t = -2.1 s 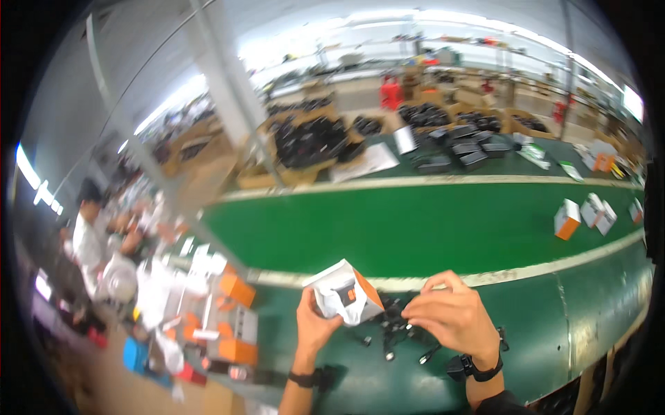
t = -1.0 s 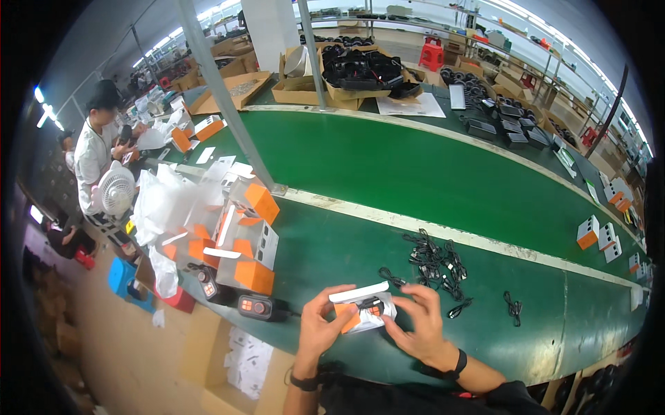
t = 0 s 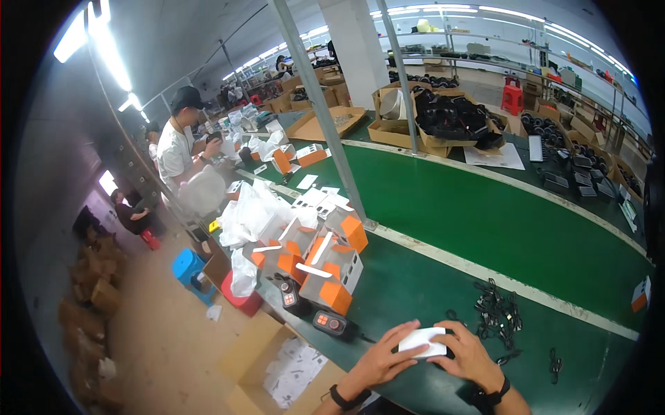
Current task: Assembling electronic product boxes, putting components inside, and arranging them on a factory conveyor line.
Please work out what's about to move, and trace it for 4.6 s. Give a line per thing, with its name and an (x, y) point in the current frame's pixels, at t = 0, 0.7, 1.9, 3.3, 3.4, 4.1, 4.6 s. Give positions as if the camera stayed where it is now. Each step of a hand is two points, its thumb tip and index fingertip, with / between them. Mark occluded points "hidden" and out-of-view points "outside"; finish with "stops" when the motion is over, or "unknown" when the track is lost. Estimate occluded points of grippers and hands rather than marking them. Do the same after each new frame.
white and orange product box: (423, 343) (565, 245) (619, 263) stops
left hand: (418, 362)/(429, 340) (423, 365)/(424, 341) (428, 358)/(428, 336) (423, 360)/(423, 338) (422, 360)/(422, 338) (420, 359)/(422, 338) (419, 354)/(417, 334)
right hand: (433, 359)/(438, 339) (545, 279)/(560, 262) (499, 321)/(505, 312) (496, 314)/(502, 301) (495, 314)/(502, 302) (499, 315)/(506, 305) (489, 310)/(494, 303)

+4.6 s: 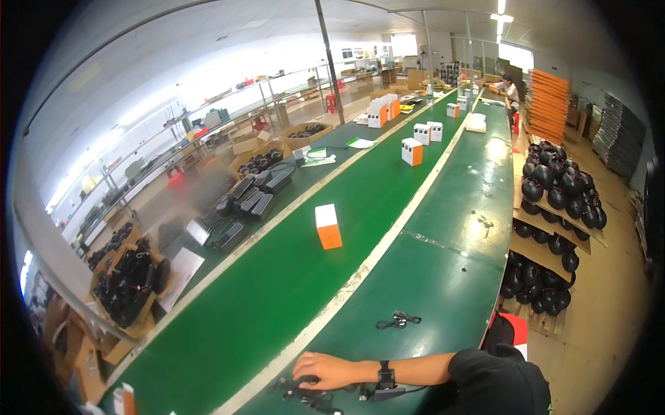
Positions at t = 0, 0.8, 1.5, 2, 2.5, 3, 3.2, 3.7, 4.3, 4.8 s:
white instruction leaflets: outside outside outside outside outside (198, 407) (199, 408) outside (174, 410) (176, 411)
left hand: outside outside outside outside (257, 403)/(244, 397) (209, 406)/(188, 412) (211, 407)/(192, 411) outside (178, 404)/(159, 409) (183, 409)/(166, 410)
right hand: (304, 388)/(300, 379) (310, 373)/(304, 368) (314, 372)/(307, 369) (312, 375)/(306, 371) (311, 373)/(305, 369) (311, 379)/(306, 374) (311, 380)/(306, 375) (305, 389)/(299, 383) (314, 376)/(310, 372) (311, 371)/(306, 370)

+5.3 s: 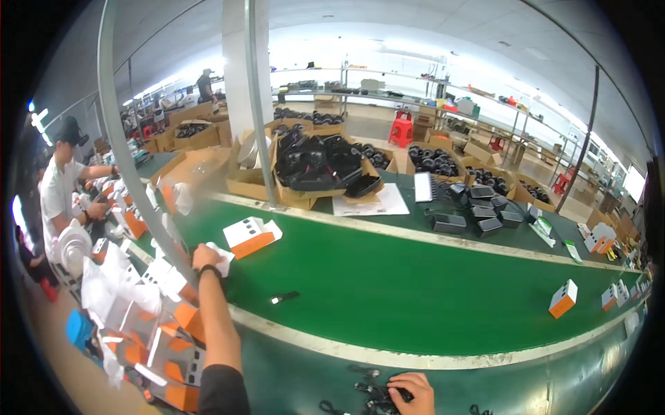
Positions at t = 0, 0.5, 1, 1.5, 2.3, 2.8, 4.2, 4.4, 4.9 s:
white instruction leaflets: (219, 258) (219, 261) (257, 256) (337, 397) outside outside hidden hidden hidden
empty white and orange product box: (250, 237) (250, 237) (250, 237) (250, 237) (250, 237) (250, 237) (297, 255) (311, 253) (250, 294)
left hand: (223, 259)/(210, 252) (226, 264)/(211, 255) (256, 250)/(253, 248) (345, 397)/(334, 381) outside outside outside outside outside
right hand: (394, 390)/(396, 386) (392, 389)/(392, 384) (395, 388)/(398, 378) (378, 409)/(380, 383) outside outside (314, 260)/(329, 239) (315, 255)/(337, 232) (284, 320)/(277, 305)

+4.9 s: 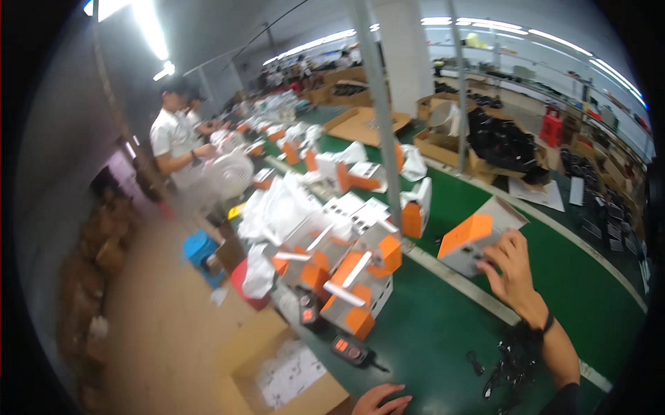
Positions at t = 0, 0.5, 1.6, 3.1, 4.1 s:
empty white and orange product box: (477, 239) (398, 379) (394, 331) (378, 324) (378, 324)
white and orange product box: (417, 210) (417, 210) (438, 226) (464, 393) (481, 382)
left hand: (405, 406)/(408, 396) (385, 398)/(364, 374) (392, 355)/(371, 319) (452, 398)/(456, 393) (467, 401)/(483, 381)
right hand: (485, 269)/(488, 254) (460, 389)/(454, 388) (439, 239)/(463, 201) outside/(477, 375) (477, 406)/(505, 370)

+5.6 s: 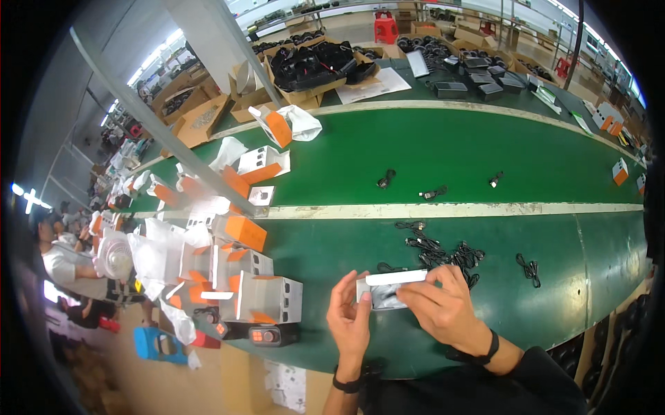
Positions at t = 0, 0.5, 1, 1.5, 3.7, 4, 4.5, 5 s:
white and orange product box: (390, 289) (389, 299) (395, 306) (386, 330) (604, 161) stops
empty white and orange product box: (261, 164) (261, 164) (261, 164) (261, 164) (261, 164) (261, 164) (323, 156) (374, 141)
left hand: (374, 295)/(356, 272) (388, 280)/(378, 255) (393, 306)/(397, 286) (397, 313)/(403, 295) (426, 208)/(419, 184) (380, 177)/(373, 160) (364, 159)/(365, 149) (383, 172)/(384, 169)
right hand: (412, 308)/(406, 299) (412, 300)/(405, 278) (418, 305)/(423, 289) (431, 304)/(421, 294) (475, 268)/(476, 246) (478, 312)/(482, 278) (488, 321)/(511, 286) (497, 316)/(511, 291)

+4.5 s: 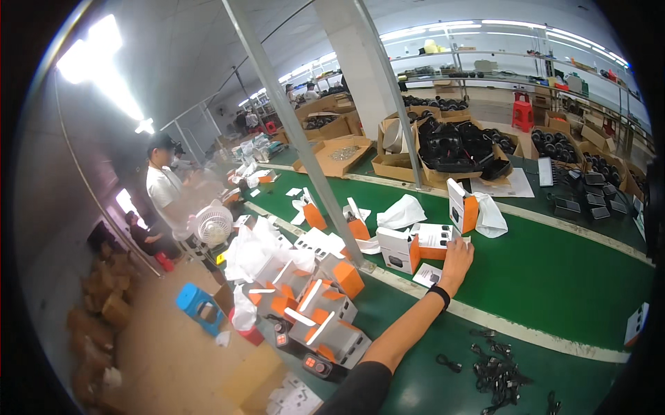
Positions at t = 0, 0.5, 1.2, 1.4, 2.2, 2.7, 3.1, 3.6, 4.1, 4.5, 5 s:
empty white and orange product box: (434, 241) (483, 252) (375, 306) (366, 305) stops
white and orange product box: (399, 250) (399, 250) (399, 250) (399, 250) (426, 262) (445, 261) (459, 323) (443, 387) (446, 384) (442, 384) (445, 379)
black device with orange buttons: hidden hidden hidden hidden hidden hidden (459, 328) (445, 389) (445, 389) (442, 388) (447, 382)
left hand: (466, 255)/(470, 246) (478, 278)/(480, 277) (384, 320)/(381, 308) (416, 305)/(405, 279) (421, 272)/(427, 274) (444, 276)/(444, 264) (445, 347)/(449, 342) (423, 409)/(419, 392) (430, 388)/(421, 359) (426, 389)/(418, 359) (429, 382)/(427, 356)
right hand: outside/(529, 412) outside outside/(515, 405) outside/(516, 405) outside/(519, 404) (506, 411)/(513, 398) (527, 385)/(527, 376) outside outside (444, 413)/(445, 405) (454, 397)/(457, 379)

